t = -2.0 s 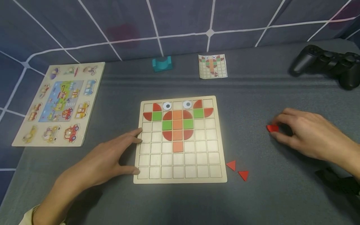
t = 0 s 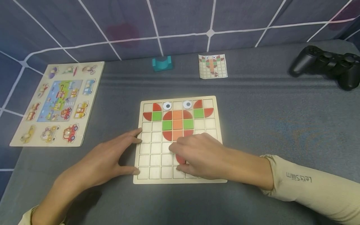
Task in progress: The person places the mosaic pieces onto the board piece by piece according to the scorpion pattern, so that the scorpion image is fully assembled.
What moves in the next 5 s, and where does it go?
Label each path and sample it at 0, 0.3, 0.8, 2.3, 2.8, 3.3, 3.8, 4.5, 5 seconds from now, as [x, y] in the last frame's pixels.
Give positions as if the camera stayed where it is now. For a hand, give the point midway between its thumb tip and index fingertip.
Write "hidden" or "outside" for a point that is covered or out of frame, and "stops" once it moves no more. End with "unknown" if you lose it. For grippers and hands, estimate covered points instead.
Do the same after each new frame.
right hand: [177, 165] [181, 161] [182, 160] [178, 161] [178, 163] [183, 160] [218, 164] [224, 164] [227, 165]

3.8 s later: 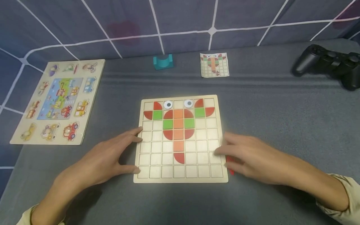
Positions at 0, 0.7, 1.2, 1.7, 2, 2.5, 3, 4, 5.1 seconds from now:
red triangle mosaic piece: hidden [230, 162] [233, 165] [234, 164] [234, 162] [232, 159] [233, 159] [233, 158] [190, 159]
right hand: [219, 164] [225, 164] [228, 165] [230, 165] [229, 162] [226, 158] [229, 158] [227, 156] [185, 158]

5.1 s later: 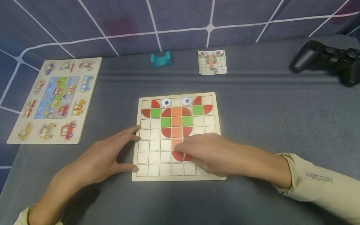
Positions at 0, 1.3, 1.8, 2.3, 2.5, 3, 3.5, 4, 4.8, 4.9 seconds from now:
red triangle mosaic piece: [231, 170] [231, 170] [231, 170] [231, 170] [231, 170] [231, 170] [231, 168] [217, 168] [188, 169] [188, 169]
right hand: [183, 156] [184, 160] [186, 159] [214, 165] [222, 171] [224, 171] [224, 170] [211, 169] [182, 169] [182, 169]

